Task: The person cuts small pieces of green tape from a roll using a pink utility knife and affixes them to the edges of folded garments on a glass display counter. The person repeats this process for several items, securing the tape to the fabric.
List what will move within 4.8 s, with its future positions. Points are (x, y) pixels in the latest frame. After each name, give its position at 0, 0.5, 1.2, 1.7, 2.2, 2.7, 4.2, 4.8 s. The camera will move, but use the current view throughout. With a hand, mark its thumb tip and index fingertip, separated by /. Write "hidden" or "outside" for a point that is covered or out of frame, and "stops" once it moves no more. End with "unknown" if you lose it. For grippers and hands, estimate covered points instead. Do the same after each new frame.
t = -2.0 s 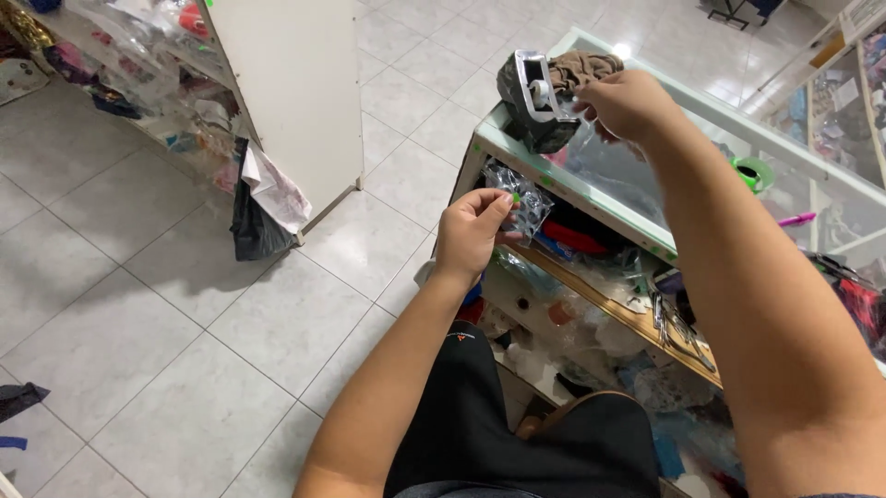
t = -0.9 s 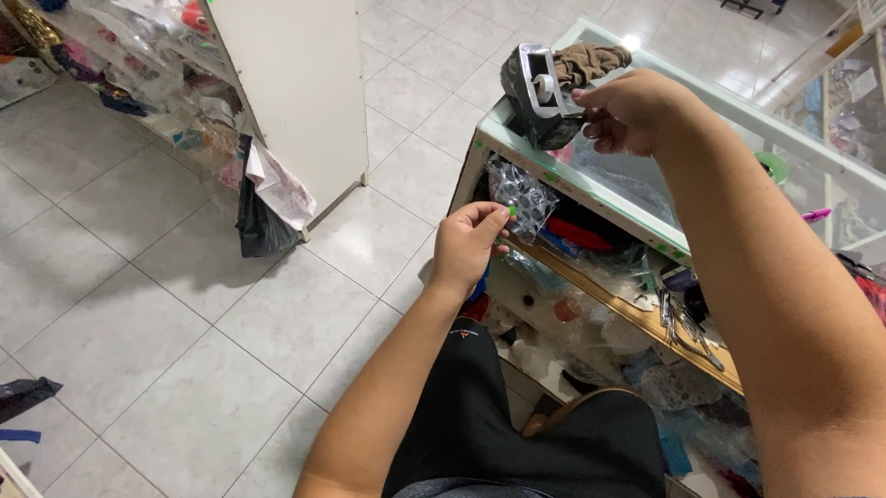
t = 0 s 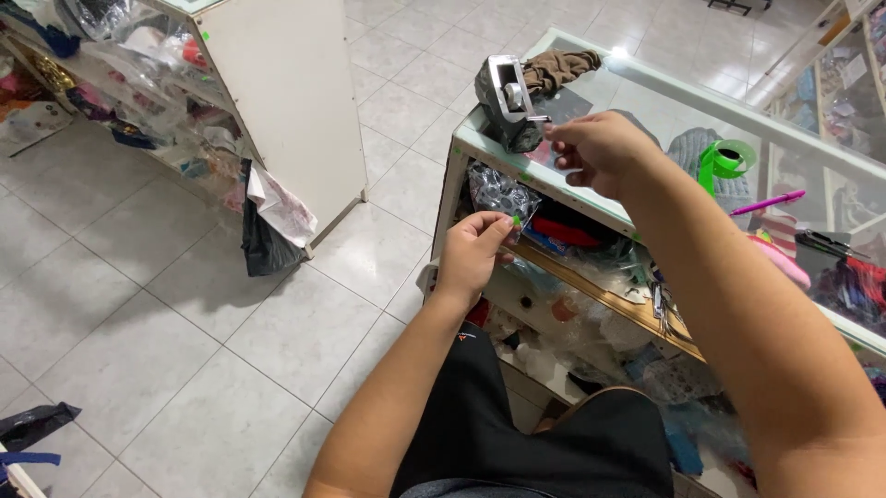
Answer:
small green sticker: (516, 221) (528, 245) (639, 372) (681, 403) (678, 405) (679, 405) (667, 383) (667, 388)
piece of clear tape: (543, 126) (580, 209) (662, 393) (684, 410) (679, 408) (680, 406) (669, 386) (668, 390)
left hand: (510, 220)/(513, 222) (523, 244)/(525, 247) (632, 367)/(632, 371) (678, 401)/(679, 400) (693, 406)/(691, 407) (697, 408)/(694, 405) (655, 385)/(662, 380) (663, 390)/(670, 389)
right hand: (548, 136)/(546, 146) (556, 225)/(557, 216) (674, 405)/(674, 403) (681, 422)/(685, 426) (670, 423)/(664, 423) (677, 418)/(664, 417) (683, 403)/(680, 400) (671, 400)/(668, 401)

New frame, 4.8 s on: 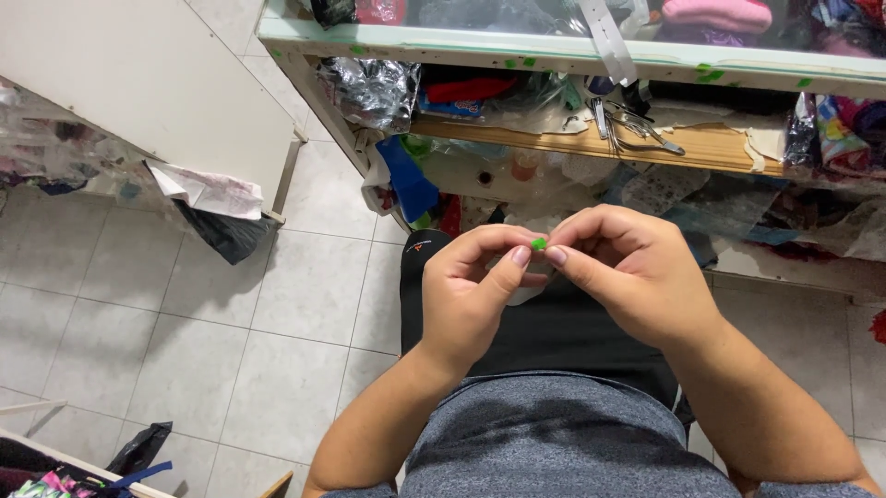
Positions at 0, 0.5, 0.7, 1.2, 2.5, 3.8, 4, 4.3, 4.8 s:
small green sticker: (539, 243) (539, 244) (540, 243) (544, 240) (785, 202) outside outside outside outside
left hand: (524, 252)/(537, 245) (527, 252)/(536, 244) (529, 252)/(538, 245) (538, 251)/(540, 245) (778, 199)/(768, 198) outside outside outside outside
right hand: (551, 253)/(551, 253) (553, 251)/(552, 250) (555, 251)/(553, 250) (556, 251)/(555, 249) (804, 200)/(792, 206) outside outside outside outside

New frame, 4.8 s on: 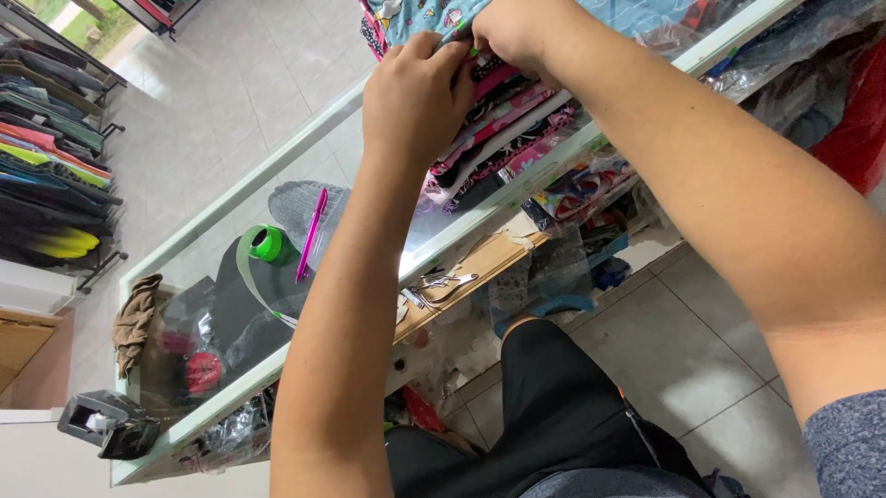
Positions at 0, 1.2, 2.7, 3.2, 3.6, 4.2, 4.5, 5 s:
left hand: (463, 64)/(464, 58) (456, 49)/(452, 42) (451, 56)/(450, 67) (458, 49)/(451, 57) (463, 52)/(449, 61) (464, 49)/(440, 43) (456, 53)/(447, 49) (462, 65)/(462, 63)
right hand: (489, 43)/(506, 37) (458, 14)/(478, 39) (474, 49)/(488, 53) (473, 56)/(478, 56) (470, 62)/(480, 55) (470, 65)/(475, 58) (469, 72)/(480, 56) (473, 26)/(479, 47)

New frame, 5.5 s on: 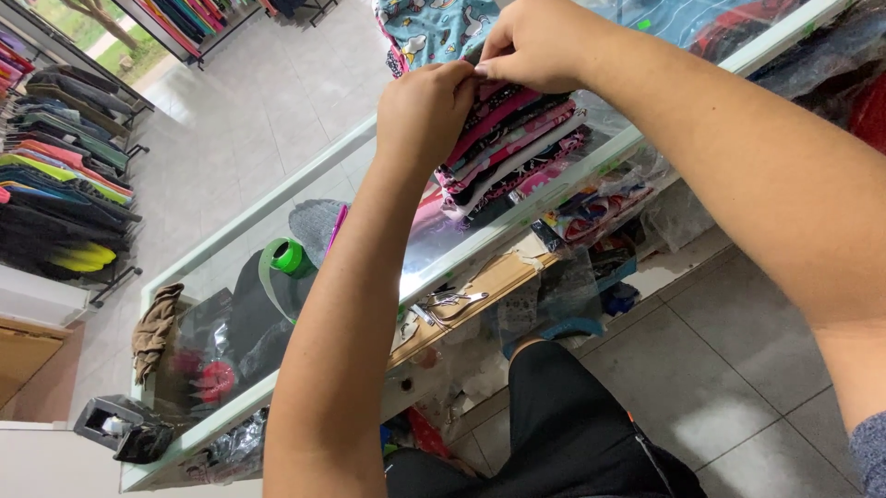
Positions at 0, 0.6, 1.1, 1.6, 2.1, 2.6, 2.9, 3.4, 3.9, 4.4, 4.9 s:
left hand: (469, 79)/(471, 86) (469, 77)/(473, 80) (467, 76)/(472, 76) (459, 87)/(462, 81) (463, 104)/(458, 97) (460, 401)/(468, 384) outside (277, 365)/(270, 354) (266, 311)/(267, 305) (285, 312)/(272, 300) (281, 313)/(276, 304)
right hand: (480, 67)/(486, 73) (481, 69)/(489, 74) (480, 78)/(490, 64) (475, 81)/(488, 69) (493, 79)/(496, 86) (572, 393)/(579, 390) (565, 433)/(564, 427) (297, 330)/(297, 307) (314, 313)/(312, 312) (294, 316)/(293, 314) (304, 312)/(297, 309)

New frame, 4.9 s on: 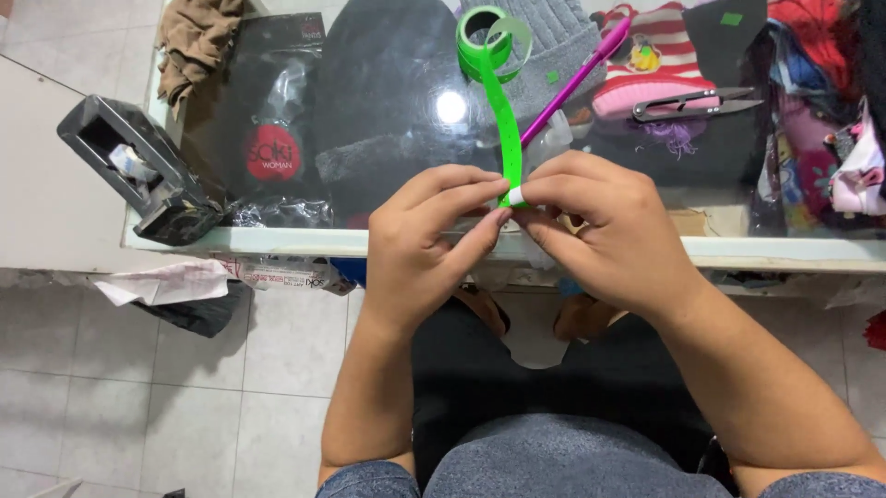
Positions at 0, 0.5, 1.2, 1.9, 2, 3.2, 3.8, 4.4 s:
small green sticker: (505, 202) (484, 203) (437, 300) (238, 351) (222, 365) (182, 297) (183, 298) (285, 348)
roll of green sticker tape: (486, 43) (488, 43) (489, 65) stops
piece of clear tape: hidden hidden hidden hidden hidden (148, 228) (183, 234) (325, 344)
left hand: (504, 208)/(504, 190) (482, 215)/(474, 200) (435, 315)/(428, 295) (226, 363)/(244, 351) (208, 377)/(227, 365) (168, 315)/(194, 292) (169, 313)/(189, 290) (268, 354)/(291, 337)
right hand: (521, 215)/(513, 203) (517, 212)/(523, 175) (446, 292)/(454, 301) (159, 212)/(209, 220) (147, 188)/(199, 215) (159, 224)/(180, 248) (186, 230)/(205, 247) (328, 343)/(335, 344)

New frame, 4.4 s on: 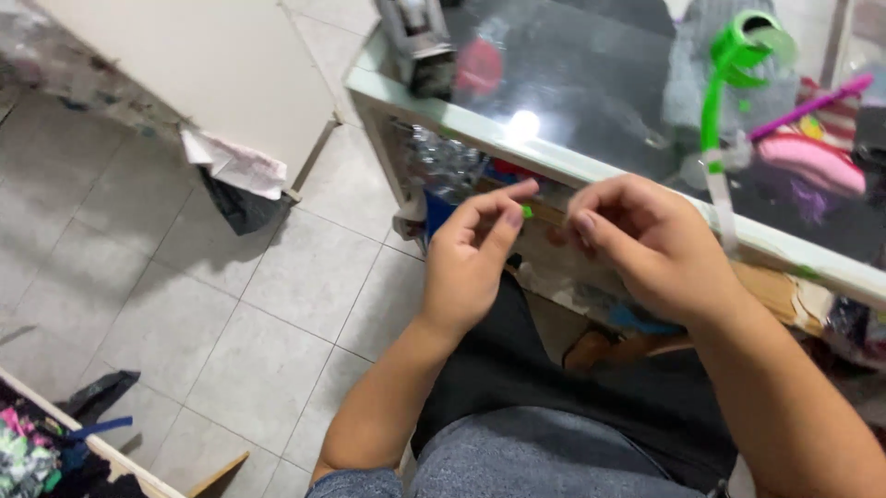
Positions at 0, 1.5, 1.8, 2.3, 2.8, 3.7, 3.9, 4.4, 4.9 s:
small green sticker: (526, 212) (833, 356) (833, 361) (836, 365) (839, 364) (858, 370) (848, 370) (852, 379) (844, 378)
piece of clear tape: (568, 221) (833, 359) (834, 364) (836, 369) (839, 369) (858, 375) (855, 377) (850, 383) (843, 382)
left hand: (517, 209)/(527, 206) (820, 350)/(813, 352) (819, 354)/(812, 355) (826, 361)/(819, 359) (825, 360)/(824, 358) (841, 374)/(840, 365) (831, 369)/(838, 368) (838, 375)/(837, 374) (831, 374)/(830, 372)
right hand: (577, 219)/(574, 225) (833, 382)/(882, 368) (836, 387)/outside (843, 391)/outside (847, 392)/outside (863, 399)/outside (866, 408)/outside (850, 405)/outside (846, 401)/outside

